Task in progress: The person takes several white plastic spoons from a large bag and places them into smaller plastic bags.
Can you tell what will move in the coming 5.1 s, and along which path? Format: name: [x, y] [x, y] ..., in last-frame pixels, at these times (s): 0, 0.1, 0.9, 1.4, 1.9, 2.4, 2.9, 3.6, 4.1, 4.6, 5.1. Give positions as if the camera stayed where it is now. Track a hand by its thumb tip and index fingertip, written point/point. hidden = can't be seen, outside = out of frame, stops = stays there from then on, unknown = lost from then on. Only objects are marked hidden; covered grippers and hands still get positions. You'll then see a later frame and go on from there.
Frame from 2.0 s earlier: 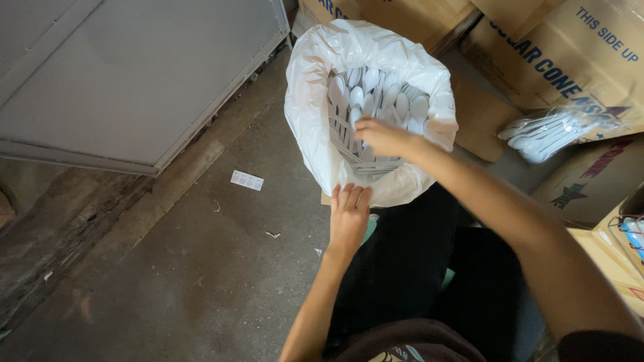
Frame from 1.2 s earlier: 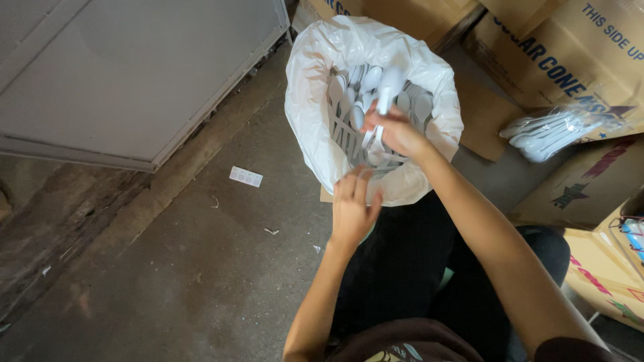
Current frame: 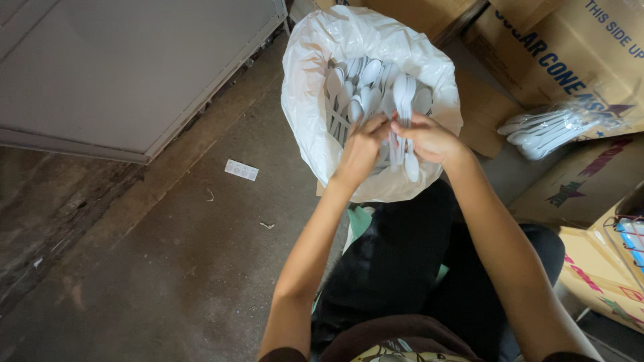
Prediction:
first bunch of white plastic spoons: [404, 119] [404, 119] [416, 109] [398, 101] [381, 104] [413, 107] [410, 114] [374, 105] [467, 117] outside outside
left hand: [375, 142]/[393, 121] [366, 145]/[381, 114] [358, 141]/[358, 130] [389, 156]/[388, 141] [368, 152]/[364, 147] [343, 137]/[348, 134] [332, 100]/[329, 97] [360, 101]/[353, 101] [449, 123]/[456, 113] outside outside
right hand: [394, 125]/[390, 118] [392, 127]/[387, 114] [407, 105]/[398, 105] [388, 112]/[381, 110] [383, 105]/[373, 108] [393, 126]/[389, 118] [394, 124]/[393, 122] [360, 126]/[363, 116] [444, 130]/[434, 124] outside outside

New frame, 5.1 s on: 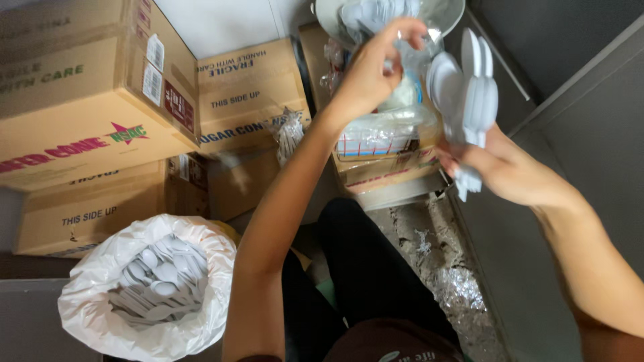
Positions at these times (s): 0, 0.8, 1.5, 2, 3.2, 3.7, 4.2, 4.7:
first bunch of white plastic spoons: [467, 109] [453, 66] hidden hidden hidden hidden hidden hidden
clear plastic bag filled with spoons: [387, 22] [388, 28] [376, 20] [372, 21] [396, 16] [389, 10] [390, 28] [390, 28]
left hand: [402, 71]/[425, 30] [404, 85]/[460, 27] [401, 54]/outside [407, 26]/outside [370, 33]/[372, 2] [361, 51]/[383, 18] [260, 208]/[265, 194] [215, 289]/[218, 273]
right hand: [451, 151]/[447, 110] [435, 68]/[433, 79] [413, 26]/[403, 26] [401, 56]/[393, 45] [439, 23]/[434, 11] [405, 44]/[410, 24] [450, 68]/[435, 28] [374, 175]/[343, 174]

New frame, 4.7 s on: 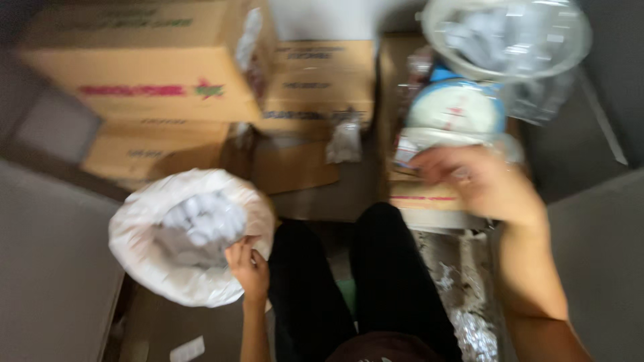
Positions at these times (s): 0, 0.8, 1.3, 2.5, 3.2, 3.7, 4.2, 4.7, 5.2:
clear plastic bag filled with spoons: [508, 42] hidden hidden hidden [544, 12] [478, 1] [506, 35] [473, 36] [484, 37]
small bunch of white plastic spoons: hidden hidden hidden [307, 161] [559, 78] [525, 32] hidden hidden hidden
left hand: [253, 250]/[259, 236] [263, 288]/[250, 276] [259, 288]/[247, 274] [255, 189]/[255, 180] [512, 20]/outside [528, 15]/outside unknown
right hand: [451, 176]/[421, 167] [208, 243]/[208, 245] [193, 244]/[187, 244] [323, 193]/[316, 185] [592, 145]/[605, 80] [522, 48]/[521, 55] [550, 33]/[541, 35] [492, 24]/[488, 25] [494, 23]/[490, 20]

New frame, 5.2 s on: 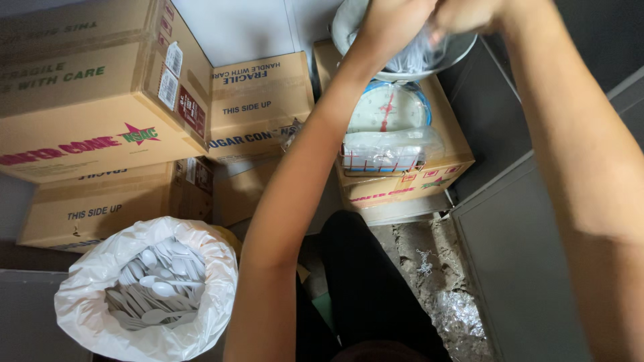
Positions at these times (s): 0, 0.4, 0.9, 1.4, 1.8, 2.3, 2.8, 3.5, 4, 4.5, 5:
clear plastic bag filled with spoons: [415, 50] [415, 43] [405, 32] [412, 32] [418, 37] [414, 40] [414, 40] [422, 2] [387, 33] [299, 189] [308, 156]
left hand: outside/[430, 7] [405, 70]/[398, 13] [424, 74]/[428, 46] [407, 62]/[421, 31] [384, 44]/[404, 15] [295, 258]/[291, 248] [315, 268]/[313, 261] [425, 37]/outside [386, 32]/[382, 14] [296, 190]/[283, 173] [294, 269]/[280, 255]
right hand: [422, 35]/[418, 31] [463, 57]/[459, 42] [449, 58]/[460, 42] [455, 28]/[478, 10] [543, 17]/[561, 22] [424, 265]/[418, 256] [387, 259]/[385, 255] outside [437, 72]/[450, 47] [299, 160]/[298, 159] [320, 146]/[323, 143]

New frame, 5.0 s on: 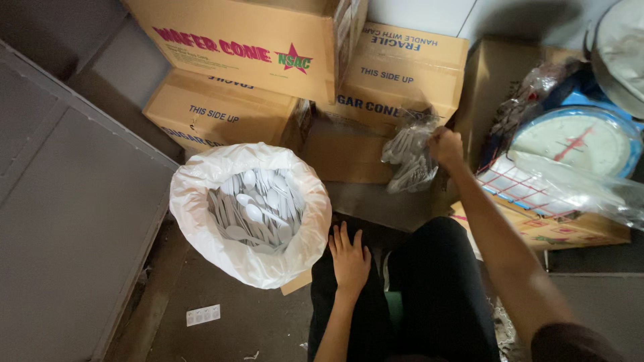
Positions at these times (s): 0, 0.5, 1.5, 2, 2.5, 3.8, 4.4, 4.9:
empty clear plastic bag: hidden hidden [535, 162] [536, 154] outside [324, 237] [243, 296] [212, 301]
left hand: [365, 248]/[358, 229] [360, 249]/[356, 234] [517, 184]/[535, 157] [539, 170]/[553, 151] [542, 171]/[549, 160] [267, 297]/[273, 293] [244, 309]/[234, 300] [197, 327]/[197, 335]
right hand: [429, 141]/[433, 139] [446, 133]/[439, 129] [537, 174]/[535, 170] [544, 151]/[553, 153] outside [356, 155]/[342, 121] [230, 304]/[226, 289] [225, 274]/[212, 275]

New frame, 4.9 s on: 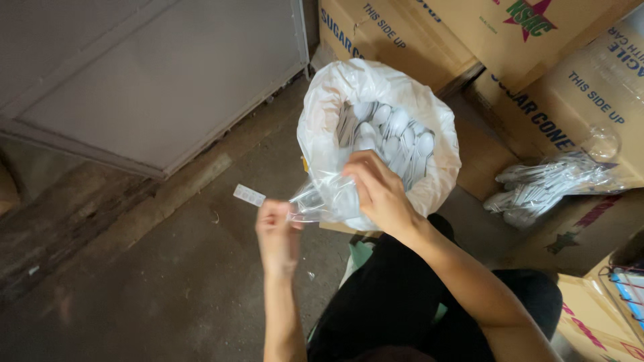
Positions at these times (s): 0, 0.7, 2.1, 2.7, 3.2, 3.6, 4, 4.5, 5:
empty clear plastic bag: [322, 198] [310, 184] [330, 217] [342, 219] [340, 224] [306, 203] [332, 203] [291, 152] [314, 112]
large bunch of white plastic spoons: hidden hidden hidden [375, 125] [418, 127] [413, 145] [401, 156] [413, 145] [400, 141]
left hand: [292, 209]/[288, 216] [278, 210]/[279, 187] [275, 228]/[284, 206] [296, 217]/[310, 200] [368, 175]/[364, 159] [401, 164]/[395, 150] [385, 173]/[377, 162] [339, 147]/[339, 150] [377, 128]/[382, 98]
right hand: [350, 183]/[343, 177] [370, 144]/[365, 140] [335, 135]/[334, 126] [357, 132]/[365, 124] [413, 123]/[417, 105] [409, 136]/[400, 132] [392, 154]/[390, 144] [396, 154]/[394, 141] [388, 151]/[384, 141]

